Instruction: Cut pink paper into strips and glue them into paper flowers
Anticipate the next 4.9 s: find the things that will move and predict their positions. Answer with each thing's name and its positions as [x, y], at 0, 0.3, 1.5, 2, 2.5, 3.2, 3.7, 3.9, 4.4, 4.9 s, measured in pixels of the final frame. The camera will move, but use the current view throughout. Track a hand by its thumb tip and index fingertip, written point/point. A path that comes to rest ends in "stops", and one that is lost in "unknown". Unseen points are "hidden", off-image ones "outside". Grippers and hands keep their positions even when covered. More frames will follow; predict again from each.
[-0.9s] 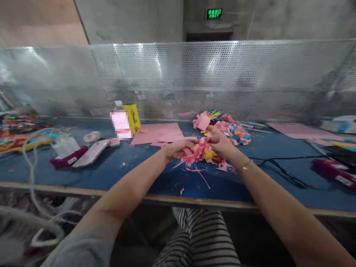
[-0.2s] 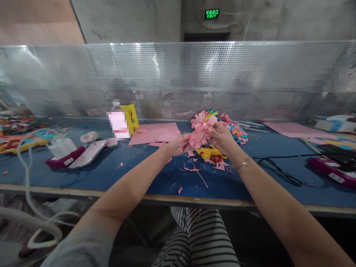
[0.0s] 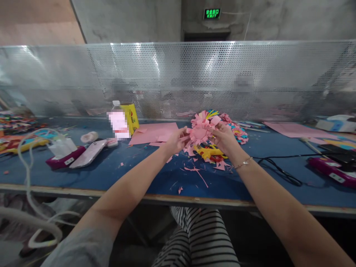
pink paper flower: [200, 133] [201, 130] [197, 132] [199, 132] [200, 130] [199, 140] [199, 142] [199, 142] [200, 138] [197, 134]
left hand: [188, 128]/[191, 132] [195, 133]/[193, 131] [193, 135]/[190, 131] [191, 137]/[194, 136] [188, 138]/[196, 137] [193, 136]/[192, 135] [192, 137]/[191, 135] [192, 138]/[191, 135] [190, 136]/[193, 134] [189, 140]/[194, 138]
right hand: [209, 130]/[213, 124] [212, 128]/[218, 126] [221, 127]/[228, 121] [218, 127]/[214, 127] [208, 136]/[201, 136] [208, 131]/[203, 127] [208, 131]/[202, 131] [207, 132]/[201, 131] [203, 137]/[201, 131] [198, 148]/[198, 135]

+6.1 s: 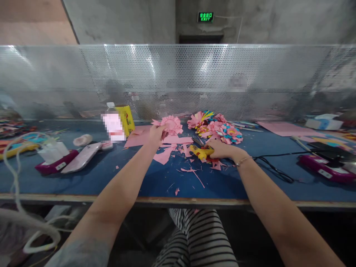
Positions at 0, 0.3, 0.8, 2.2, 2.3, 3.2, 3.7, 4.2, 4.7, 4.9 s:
pink paper flower: [172, 125] [174, 132] [177, 149] stops
yellow glue gun: [201, 152] [201, 153] [208, 133] stops
pink paper strip: [156, 122] [159, 127] hidden [184, 138] [183, 137] [182, 131] stops
left hand: [170, 125]/[164, 127] [172, 129]/[167, 130] [173, 144]/[169, 140] [180, 138]/[181, 137] [178, 136]/[178, 136] [174, 129]/[173, 131] stops
right hand: [212, 156]/[205, 149] [208, 156]/[202, 151] [212, 140]/[210, 136] [207, 137]/[208, 135] unknown

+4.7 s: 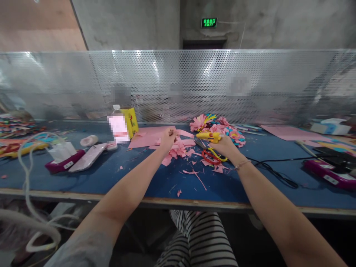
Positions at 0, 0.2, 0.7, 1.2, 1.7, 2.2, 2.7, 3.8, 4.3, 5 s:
yellow glue gun: [209, 136] [209, 137] [208, 138] [204, 151] [205, 154] stops
pink paper strip: [185, 133] [184, 133] [184, 132] [189, 127] [198, 138] [200, 146] [194, 142] [197, 139] [197, 140] [199, 143]
left hand: [177, 132]/[175, 133] [176, 131]/[175, 133] [176, 131]/[175, 132] [180, 127]/[176, 129] [188, 135]/[186, 135] [193, 139]/[190, 140] [194, 140]/[191, 140] [195, 143]/[195, 142] [196, 143]/[195, 143] [198, 141]/[198, 145]
right hand: [212, 144]/[210, 142] [212, 144]/[210, 143] [212, 144]/[208, 142] [208, 155]/[204, 150] [203, 146]/[200, 133] [202, 147]/[199, 143] [200, 148]/[201, 149] [199, 143]/[201, 146] [198, 142]/[202, 147] [199, 140]/[201, 141]

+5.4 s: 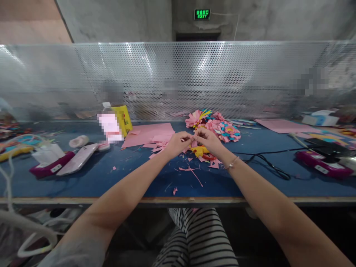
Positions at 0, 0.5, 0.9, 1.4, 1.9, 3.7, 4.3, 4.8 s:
yellow glue gun: [199, 151] [199, 151] [199, 151] [199, 151] [199, 151] [205, 135] stops
pink paper strip: [194, 141] [194, 141] [194, 140] [192, 140] [185, 136] [180, 131] stops
left hand: [193, 139]/[193, 142] [193, 139]/[194, 142] [193, 139]/[194, 140] [193, 137]/[192, 140] [187, 136]/[185, 136] [180, 133]/[178, 136] stops
right hand: [193, 137]/[197, 138] [194, 138]/[197, 138] [197, 141]/[194, 134] [195, 138]/[196, 137] [198, 140]/[199, 139] [203, 138]/[207, 139] unknown

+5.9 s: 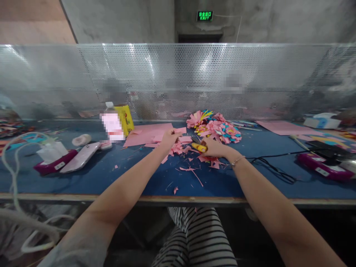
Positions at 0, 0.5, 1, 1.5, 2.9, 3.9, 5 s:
pink paper strip: [180, 131] [187, 131] [187, 131] [187, 130] [185, 126] [185, 128] [205, 126]
left hand: [182, 133]/[180, 135] [185, 130]/[185, 134] [185, 130]/[183, 134] [184, 131]/[184, 131] [183, 128]/[183, 130] [183, 129]/[184, 132] [175, 145]/[168, 146]
right hand: [204, 152]/[202, 146] [197, 140]/[197, 138] [197, 141]/[196, 138] [197, 141]/[198, 142] [216, 124]/[230, 112] [190, 150]/[185, 132] [203, 130]/[205, 128]

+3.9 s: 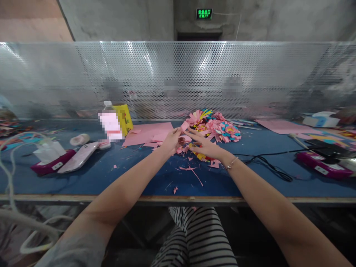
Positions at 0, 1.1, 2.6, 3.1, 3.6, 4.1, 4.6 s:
pink paper flower: [179, 149] [174, 148] [186, 148] [183, 152] [185, 148] [185, 147] [184, 141]
pink paper strip: [185, 127] [204, 125] [182, 134] [183, 135] [182, 132] [182, 132] [176, 129]
left hand: [183, 128]/[183, 131] [174, 144]/[167, 146] [184, 144]/[180, 122] [185, 145]/[185, 127] [186, 143]/[186, 126] [187, 141]/[185, 128] [182, 132]/[179, 124]
right hand: [189, 150]/[184, 132] [203, 129]/[204, 127] [195, 143]/[195, 125] [194, 145]/[193, 126] [195, 144]/[194, 125] [195, 140]/[195, 125] [201, 132]/[201, 127]

